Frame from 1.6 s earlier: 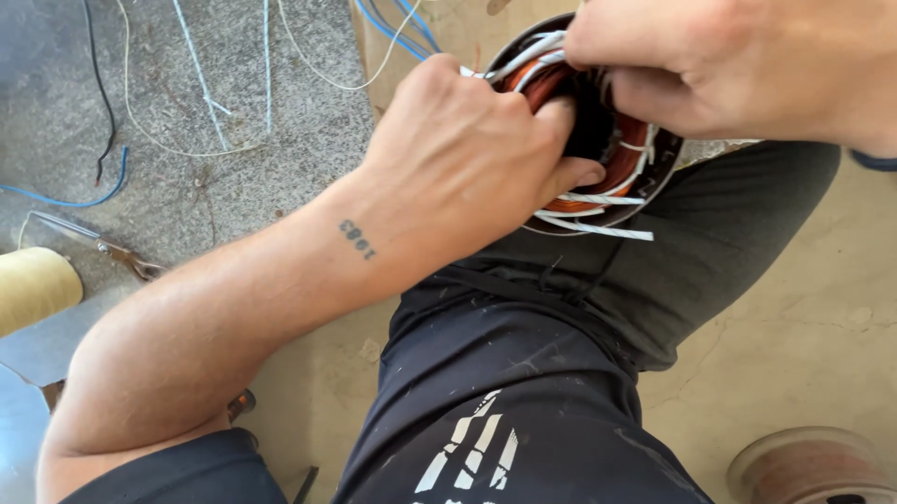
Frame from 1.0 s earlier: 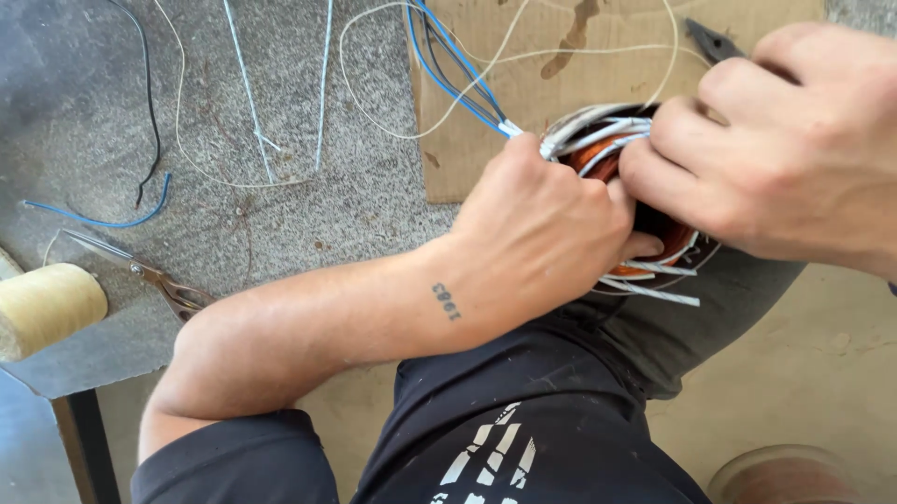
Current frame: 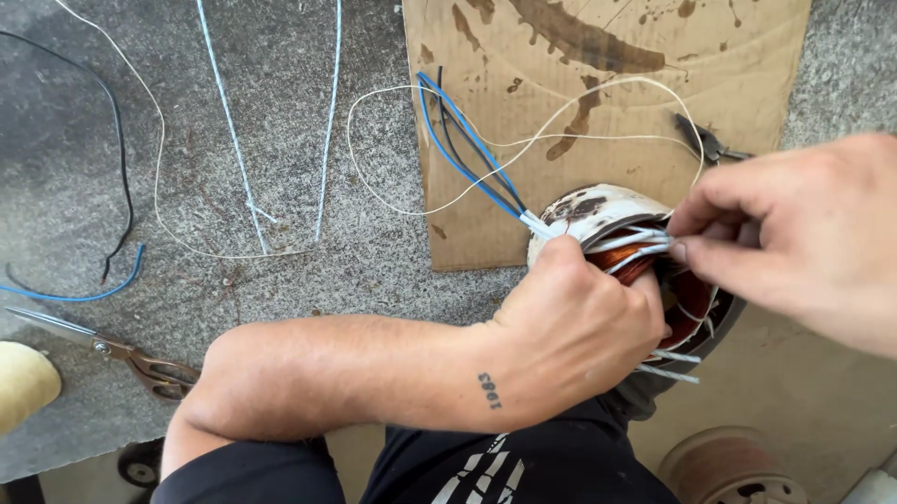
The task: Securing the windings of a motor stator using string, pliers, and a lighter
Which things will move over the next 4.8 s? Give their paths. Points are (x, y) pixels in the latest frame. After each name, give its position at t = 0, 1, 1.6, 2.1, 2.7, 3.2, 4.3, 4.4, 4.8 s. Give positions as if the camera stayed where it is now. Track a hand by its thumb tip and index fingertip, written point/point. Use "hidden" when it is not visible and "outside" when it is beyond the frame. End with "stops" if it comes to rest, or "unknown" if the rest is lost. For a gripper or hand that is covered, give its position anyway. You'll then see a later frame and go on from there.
motor stator with copper windings: (628, 273) (666, 303) (631, 297) (661, 307) (648, 297) (643, 298) (660, 274) (659, 272) (648, 276)
long cream lacing string: (575, 101) (692, 105) (709, 164) (667, 123) (689, 145) (723, 165) (667, 70) (669, 70) (679, 69)
left hand: (606, 299)/(613, 326) (604, 278)/(608, 252) (637, 263)/(612, 215) (665, 218)/(642, 229) (700, 212)/(678, 233) (689, 225)/(670, 235) (712, 252)/(653, 260) (708, 238)/(652, 252) (697, 235)/(658, 251)
right hand: (676, 251)/(673, 243) (684, 255)/(713, 269) (708, 323)/(700, 295) (733, 344)/(724, 316) (587, 365)/(654, 296) (594, 349)/(662, 292) (581, 390)/(644, 342) (576, 391)/(632, 338) (572, 403)/(615, 351)

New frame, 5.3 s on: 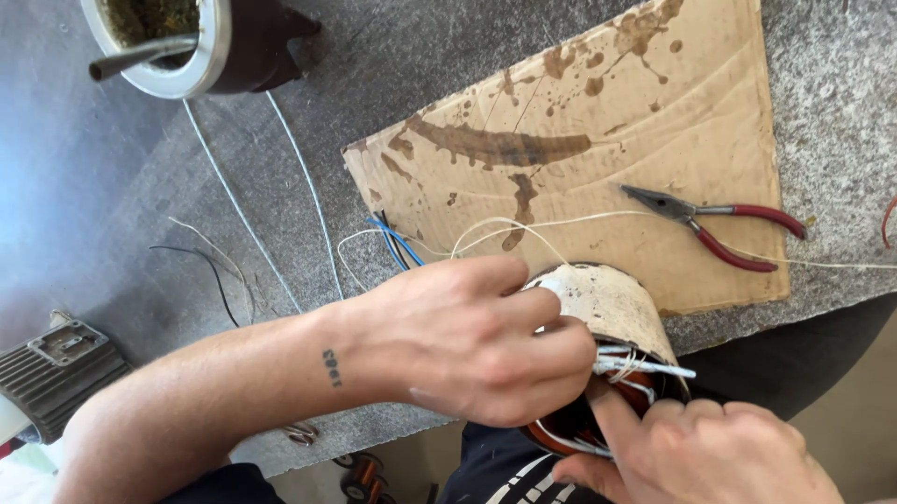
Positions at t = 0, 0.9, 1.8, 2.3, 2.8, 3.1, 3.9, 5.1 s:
motor stator with copper windings: (603, 357) (590, 394) (599, 396) (592, 395) (590, 397) (593, 398) (607, 407) (603, 408)
long cream lacing string: (498, 220) (513, 245) (415, 398) hidden hidden hidden (431, 394) hidden
left hand: (580, 357)/(532, 370) (565, 321)/(556, 333) (560, 359)/(542, 357) (540, 357)/(523, 361) (522, 362)/(522, 367) (526, 360)/(502, 385) (544, 378)/(551, 410) (533, 358)/(544, 399)
right hand: (558, 451)/(628, 396) (564, 443)/(651, 388) outside/(668, 445) (682, 488)/(668, 440) (694, 481)/(673, 431) (696, 476)/(679, 429) (692, 469)/(675, 425) (694, 461)/(682, 424)

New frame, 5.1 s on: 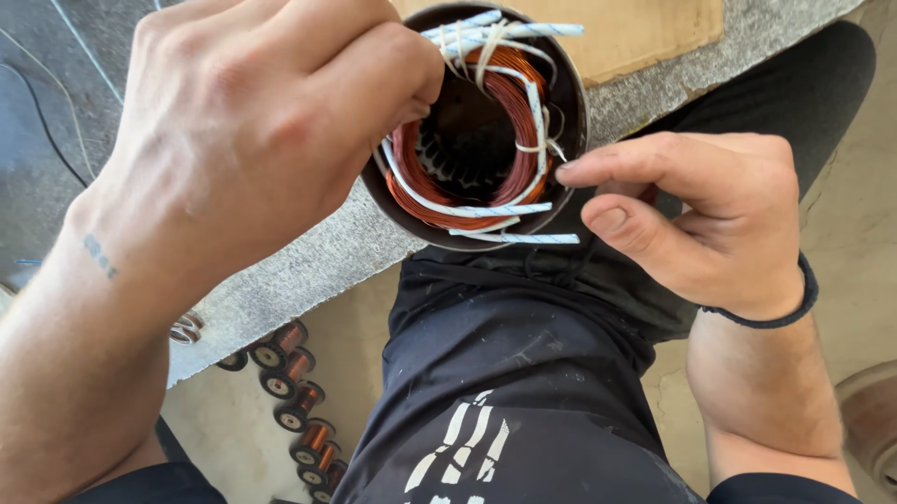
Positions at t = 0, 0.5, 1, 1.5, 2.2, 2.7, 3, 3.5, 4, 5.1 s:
motor stator with copper windings: (474, 129) (474, 141) (450, 121) (443, 123) (465, 146) (467, 137) (471, 138) (430, 165) (435, 159) (445, 168)
blue-handled diagonal cutters: hidden hidden hidden hidden hidden outside outside (732, 165) (457, 183) (434, 211)
long cream lacing string: hidden outside outside outside outside outside outside outside outside (267, 29)
left hand: (372, 38)/(388, 99) (388, 33)/(406, 42) outside/(389, 14) (337, 53)/(368, 39) (431, 97)/(440, 56) (431, 102)/(436, 55) (444, 100)/(454, 41) (404, 92)/(417, 80) (419, 91)/(429, 73) (424, 91)/(437, 83)
right hand: (588, 206)/(578, 173) (599, 160)/(589, 149) (585, 143)/(582, 121) (562, 160)/(567, 137) outside unknown

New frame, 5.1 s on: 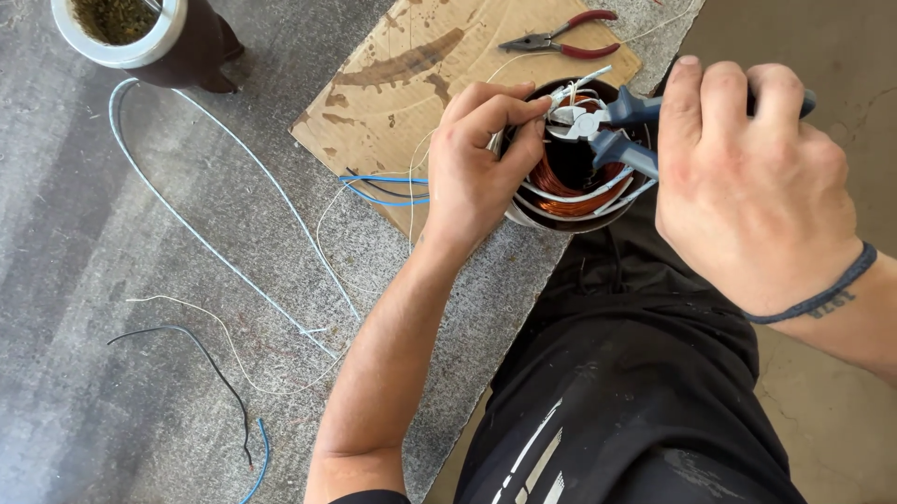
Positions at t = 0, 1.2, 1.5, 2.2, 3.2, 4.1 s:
blue-handled diagonal cutters: (624, 129) (623, 120) (631, 116) (611, 105) (625, 49) (619, 18)
long cream lacing string: (421, 147) (417, 139) (415, 122) (432, 90) (500, 42) (503, 58)
left hand: (536, 123)/(548, 109) (530, 130)/(545, 108) (541, 115)/(557, 104) (520, 92)/(542, 91) (522, 118)/(508, 94) (534, 103)/(533, 111)
right hand: (705, 125)/(691, 60) (680, 77)/(654, 68) (692, 85)/(635, 70) (651, 63)/(631, 35) (628, 84)/(651, 35) (570, 129)/(578, 121)

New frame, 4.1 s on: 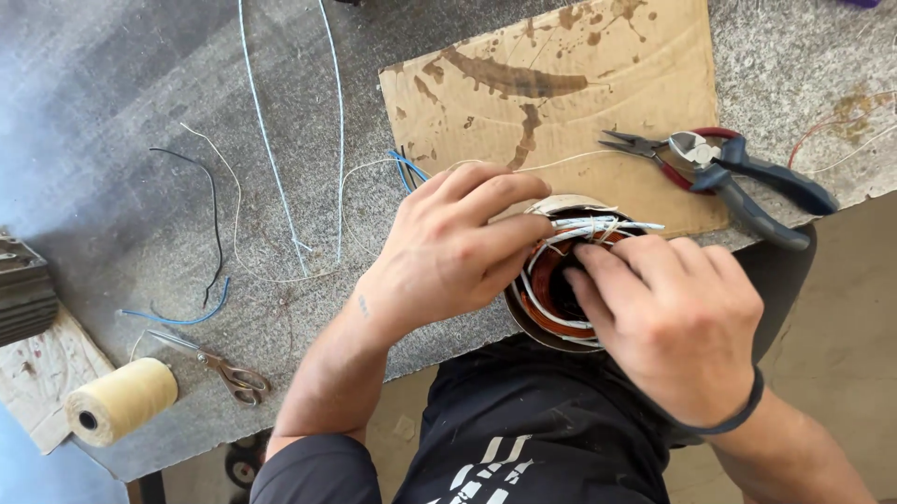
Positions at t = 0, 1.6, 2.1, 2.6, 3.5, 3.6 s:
long cream lacing string: (554, 164) (575, 266) (644, 290) (557, 161) (679, 254) (669, 265)
left hand: (543, 227)/(543, 229) (553, 222)/(561, 222) (553, 213)/(552, 225) (534, 218)/(553, 213) (575, 193)/(580, 183) (555, 184)/(567, 173)
right hand: (576, 256)/(591, 252) (588, 294)/(591, 302) (726, 358)/(698, 359) (846, 394)/(876, 362) (714, 254)/(717, 265) (715, 275)/(717, 274)

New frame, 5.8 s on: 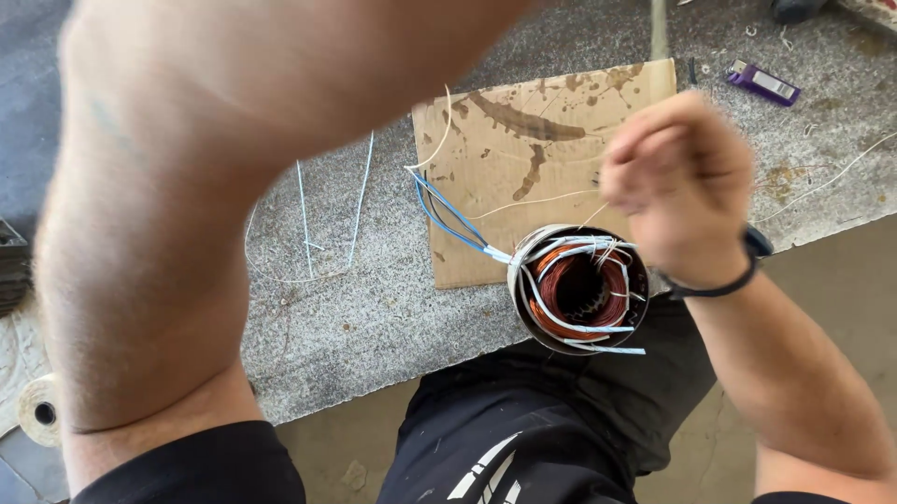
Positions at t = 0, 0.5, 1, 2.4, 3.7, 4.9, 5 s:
long cream lacing string: (446, 126) (356, 188) (365, 126) stops
right hand: (666, 143)/(631, 156) (705, 203)/(696, 187) (610, 250)/(591, 251) (605, 288)/(614, 238) (628, 261)/(616, 244) (638, 256)/(633, 249) (636, 260)/(631, 255)

